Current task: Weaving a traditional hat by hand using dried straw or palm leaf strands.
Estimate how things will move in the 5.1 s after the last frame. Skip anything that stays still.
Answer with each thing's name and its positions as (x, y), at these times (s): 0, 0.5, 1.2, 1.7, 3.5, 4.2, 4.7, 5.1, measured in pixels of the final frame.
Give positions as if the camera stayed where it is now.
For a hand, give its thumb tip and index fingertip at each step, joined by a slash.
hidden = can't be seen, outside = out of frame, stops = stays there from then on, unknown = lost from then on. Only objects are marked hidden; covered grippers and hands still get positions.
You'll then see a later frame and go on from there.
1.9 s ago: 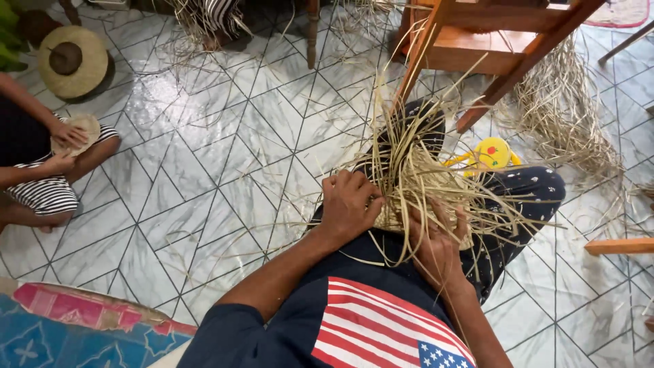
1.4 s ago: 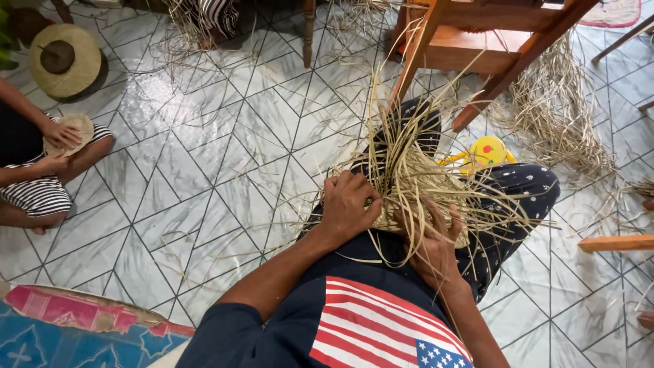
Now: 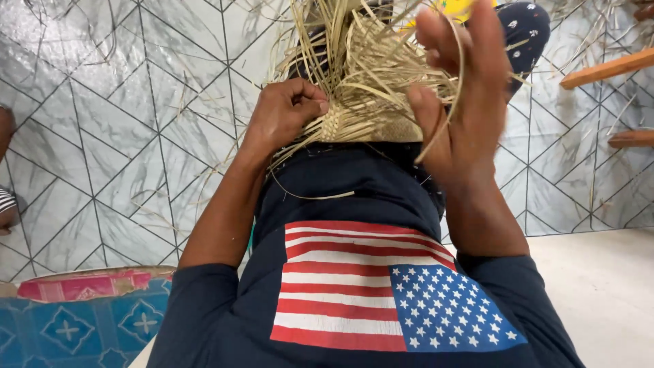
partly woven straw hat: (373, 87) (384, 92) (375, 89) (374, 84) (368, 99) (377, 92) (376, 90) (370, 94)
left hand: (323, 110)/(324, 108) (325, 118)/(327, 113) (323, 118)/(326, 109) (320, 115)/(322, 116) (320, 120)/(320, 115) (322, 114)/(321, 117) (321, 110)/(316, 120) (318, 109)/(313, 119)
right hand: (413, 93)/(481, 19) (375, 186)/(364, 180) (345, 116)/(354, 135) (343, 103)/(351, 107) unknown

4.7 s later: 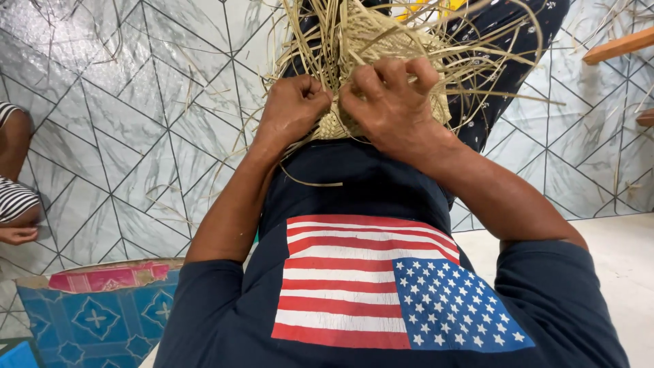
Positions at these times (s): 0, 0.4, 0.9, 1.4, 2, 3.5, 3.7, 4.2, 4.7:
partly woven straw hat: (383, 74) (378, 79) (386, 86) (379, 79) (380, 76) (375, 90) (378, 68) (383, 69) (382, 71)
left hand: (327, 98)/(322, 109) (323, 97)/(318, 108) (327, 106)/(323, 107) (330, 102)/(327, 104) (329, 97)/(325, 100) (323, 93)/(322, 98) (327, 86)/(325, 86) (334, 91)/(332, 91) (336, 90)/(338, 86)
right hand: (348, 97)/(346, 91) (354, 87)/(354, 89) (322, 53)/(326, 42) (338, 66)/(341, 72) (341, 102)/(340, 110) unknown

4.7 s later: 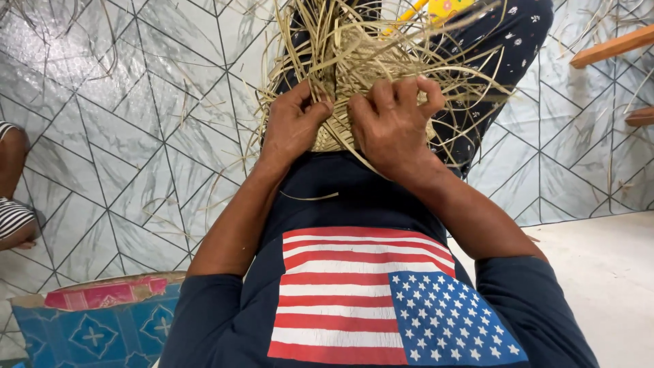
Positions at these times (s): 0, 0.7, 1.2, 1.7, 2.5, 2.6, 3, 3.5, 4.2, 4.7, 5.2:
partly woven straw hat: (373, 87) (369, 91) (371, 87) (374, 94) (380, 92) (381, 94) (389, 100) (384, 97) (379, 99) (365, 93) (361, 91)
left hand: (329, 106)/(330, 102) (327, 107)/(330, 107) (320, 112)/(325, 107) (332, 106)/(330, 101) (335, 99)/(335, 111) (334, 100)/(338, 109) (340, 105)/(341, 120) (343, 106)/(337, 108) (325, 106)/(323, 114) (312, 112)/(308, 112) (305, 125)/(302, 118)
right hand: (357, 95)/(362, 107) (353, 124)/(350, 130) (357, 84)/(361, 83) unknown

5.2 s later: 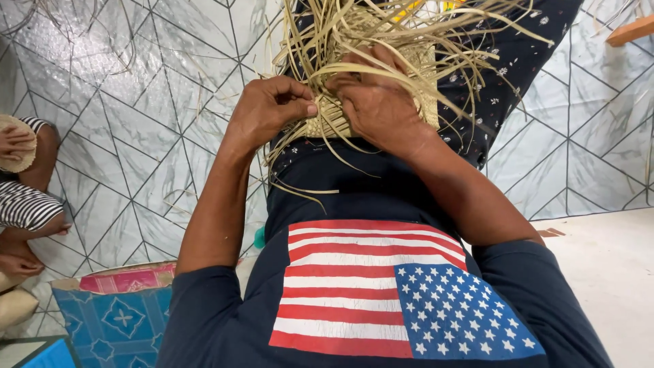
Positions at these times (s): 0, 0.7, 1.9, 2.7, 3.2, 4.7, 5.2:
right hand: (343, 93)/(329, 82) (330, 78)/(328, 79) (321, 105)/(349, 110) (336, 93)/(350, 88) (343, 97)/(352, 90) (343, 101)/(349, 94) (331, 82)/(329, 77)

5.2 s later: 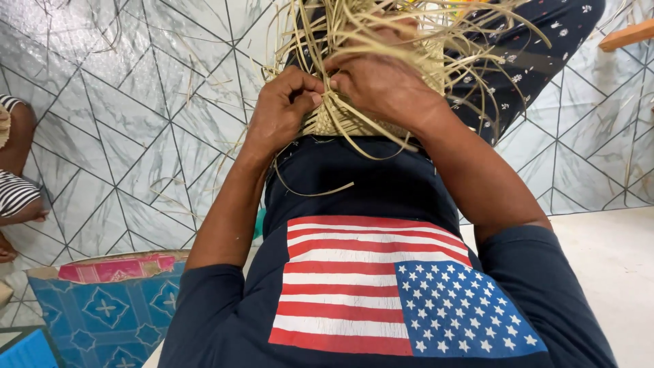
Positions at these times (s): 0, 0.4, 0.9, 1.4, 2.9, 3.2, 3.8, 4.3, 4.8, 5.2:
left hand: (315, 100)/(321, 96) (316, 97)/(321, 92) (323, 102)/(323, 104) (325, 96)/(329, 94) (313, 106)/(318, 104) (316, 108)/(318, 103) (325, 110)/(328, 105) (320, 114)/(325, 109) (318, 114)/(320, 110) (321, 114)/(317, 116)
right hand: (336, 73)/(334, 68) (336, 71)/(355, 65) (347, 60)/(355, 68) (365, 71)/(354, 72) (358, 41)/(360, 35) outside (451, 210)/(438, 199) (331, 133)/(350, 111) (342, 79)/(341, 75) (303, 69)/(311, 67)

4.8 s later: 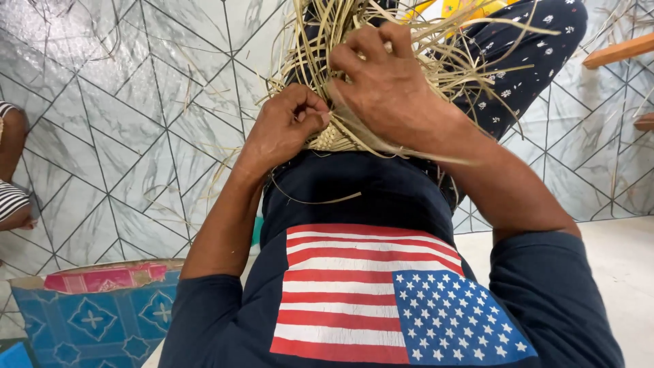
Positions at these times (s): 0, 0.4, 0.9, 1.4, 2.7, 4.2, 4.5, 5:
right hand: (343, 87)/(343, 84) (306, 76)/(314, 75) (341, 102)/(340, 98) (348, 95)/(344, 98) (339, 99)/(348, 92) (343, 95)/(350, 99) (343, 95)/(338, 92) (362, 134)/(346, 133)

